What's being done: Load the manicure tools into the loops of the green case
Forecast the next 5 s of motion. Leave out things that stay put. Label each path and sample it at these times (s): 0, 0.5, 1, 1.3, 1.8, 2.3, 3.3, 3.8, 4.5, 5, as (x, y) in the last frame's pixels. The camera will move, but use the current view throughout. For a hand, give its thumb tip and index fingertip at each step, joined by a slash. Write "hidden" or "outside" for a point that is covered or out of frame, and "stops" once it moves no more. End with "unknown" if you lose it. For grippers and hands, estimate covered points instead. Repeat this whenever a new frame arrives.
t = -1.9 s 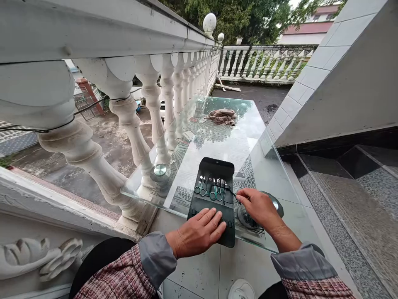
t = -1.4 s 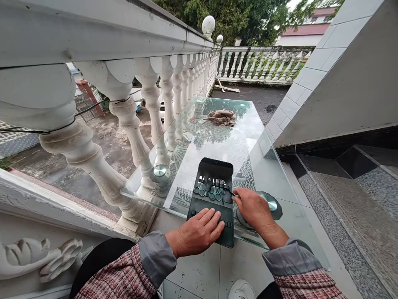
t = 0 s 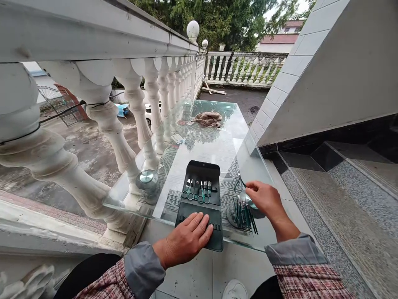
small green nail clipper: (210, 189) (210, 189) (210, 189) (210, 189) hidden hidden (225, 175) (230, 181) (233, 179) (230, 179)
right hand: (249, 189)/(245, 187) (247, 187)/(243, 185) (242, 183)/(241, 182) (220, 185)/(218, 185) (206, 182)/(208, 182) (205, 183)/(208, 184) (221, 167)/(224, 166) (229, 173)/(231, 176) (237, 181)/(236, 181) (236, 180)/(230, 180)

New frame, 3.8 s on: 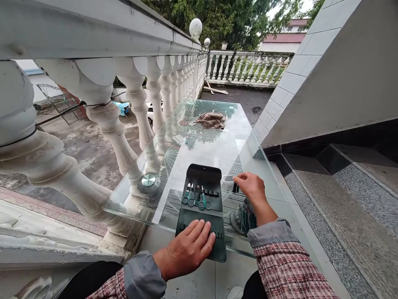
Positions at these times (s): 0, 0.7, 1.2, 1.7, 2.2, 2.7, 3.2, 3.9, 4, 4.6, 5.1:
green-handled manicure scissors: (205, 201) (205, 201) (205, 201) (205, 201) (204, 202) (205, 206) (240, 197) (236, 188) (236, 189) (232, 187) (232, 187)
right hand: (235, 178)/(237, 180) (244, 186)/(243, 186) (243, 185)/(236, 185) (242, 191)/(229, 187) (214, 201)/(211, 205) (212, 211)/(210, 214) (249, 198)/(253, 206) (237, 189)/(238, 192) (237, 190)/(237, 193) (248, 190)/(235, 181) (254, 211)/(247, 208)

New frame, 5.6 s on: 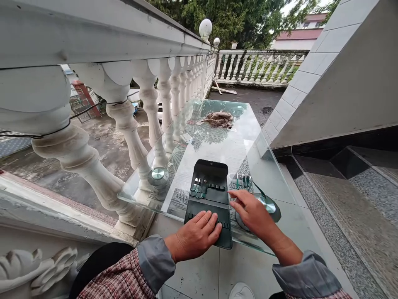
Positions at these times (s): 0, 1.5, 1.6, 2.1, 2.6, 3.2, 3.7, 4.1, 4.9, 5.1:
large green nail clipper: (205, 188) (203, 189) (203, 188) (237, 171) (238, 181) stops
green-handled manicure scissors: (197, 191) (197, 191) (197, 191) (197, 191) (197, 191) (193, 195) (194, 196) (199, 205) (237, 172) (242, 175)
right hand: (233, 201)/(227, 195) (201, 181)/(204, 181) (200, 181)/(204, 181) (235, 161)/(239, 161) (235, 169)/(238, 170) (197, 202)/(198, 204) (201, 202)/(199, 205) (207, 209)/(204, 214) (248, 178)/(245, 182) (247, 173)/(245, 176)

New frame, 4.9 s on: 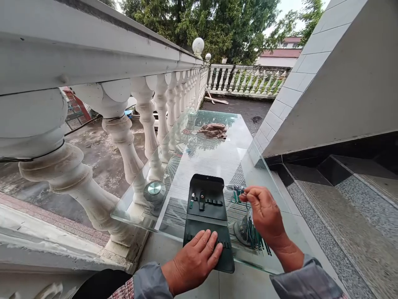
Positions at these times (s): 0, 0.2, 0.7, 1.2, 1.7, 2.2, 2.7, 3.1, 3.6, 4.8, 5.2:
slanted green nail clipper: (193, 200) (193, 200) (193, 200) (193, 200) (189, 198) (189, 190) (189, 196) (190, 195) (202, 184) (244, 194) (244, 194)
left hand: (212, 260)/(222, 247) (210, 258)/(220, 246) (210, 260)/(219, 246) (212, 259)/(220, 245) (211, 262)/(216, 247) (211, 261)/(216, 250) (212, 263)/(216, 249) (213, 262)/(217, 251) (210, 260)/(217, 246) (207, 254)/(216, 242) (212, 249)/(219, 239)
right hand: (248, 196)/(245, 199) (246, 188)/(244, 191) (220, 198)/(217, 201) (191, 205)/(192, 207) (192, 193)/(193, 195) (189, 190)/(189, 188) (188, 190)/(189, 191) (191, 188)/(189, 186) (202, 174)/(204, 173) (256, 182)/(259, 176) (290, 224)/(289, 215)

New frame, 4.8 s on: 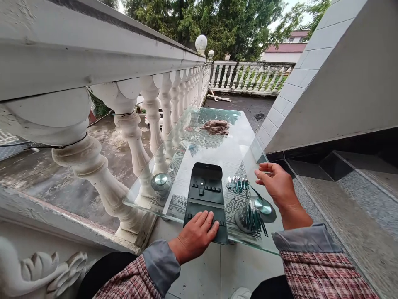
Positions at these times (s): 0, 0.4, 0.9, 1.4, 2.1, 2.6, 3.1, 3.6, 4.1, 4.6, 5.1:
slim dark green manicure tool: hidden hidden hidden hidden hidden hidden hidden hidden (250, 214) (214, 214) (204, 201)
left hand: (209, 234)/(218, 224) (214, 230)/(221, 222) (216, 234)/(220, 221) (211, 238)/(221, 223) (237, 278)/(239, 271) (239, 282)/(240, 275) (218, 241)/(221, 237) (217, 263)/(222, 259) (216, 239)/(223, 236) (216, 219)/(211, 218) (196, 206)/(197, 203)
right hand: (255, 171)/(258, 167) (284, 206)/(285, 199) (309, 223)/(303, 215) (303, 236)/(299, 234) (286, 235)/(295, 248) (292, 229)/(297, 242) (274, 218)/(271, 222) (245, 206)/(254, 216) (246, 201)/(252, 212) (221, 202)/(223, 210) (213, 194)/(215, 191)

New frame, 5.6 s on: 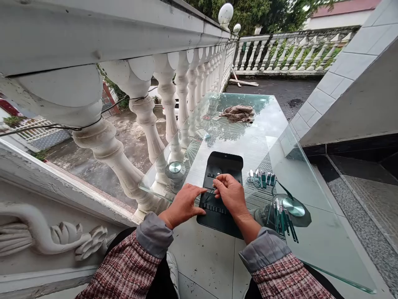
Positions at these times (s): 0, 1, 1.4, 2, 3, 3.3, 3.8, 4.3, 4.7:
slim dark green manicure tool: (210, 191) (206, 201) (205, 202) (203, 203) hidden hidden hidden hidden hidden
left hand: (205, 215)/(208, 192) (205, 223)/(204, 200) (208, 227)/(203, 201) (207, 225)/(209, 204) (211, 226)/(212, 198) (210, 224)/(212, 196) (207, 216)/(211, 194) stops
right hand: (213, 179)/(216, 180) (207, 185)/(204, 191) (207, 185)/(204, 190) (208, 184)/(202, 186) (297, 205)/(295, 206) (302, 212)/(300, 215) (292, 221)/(288, 216) (285, 207)/(286, 213) (287, 207)/(283, 210)

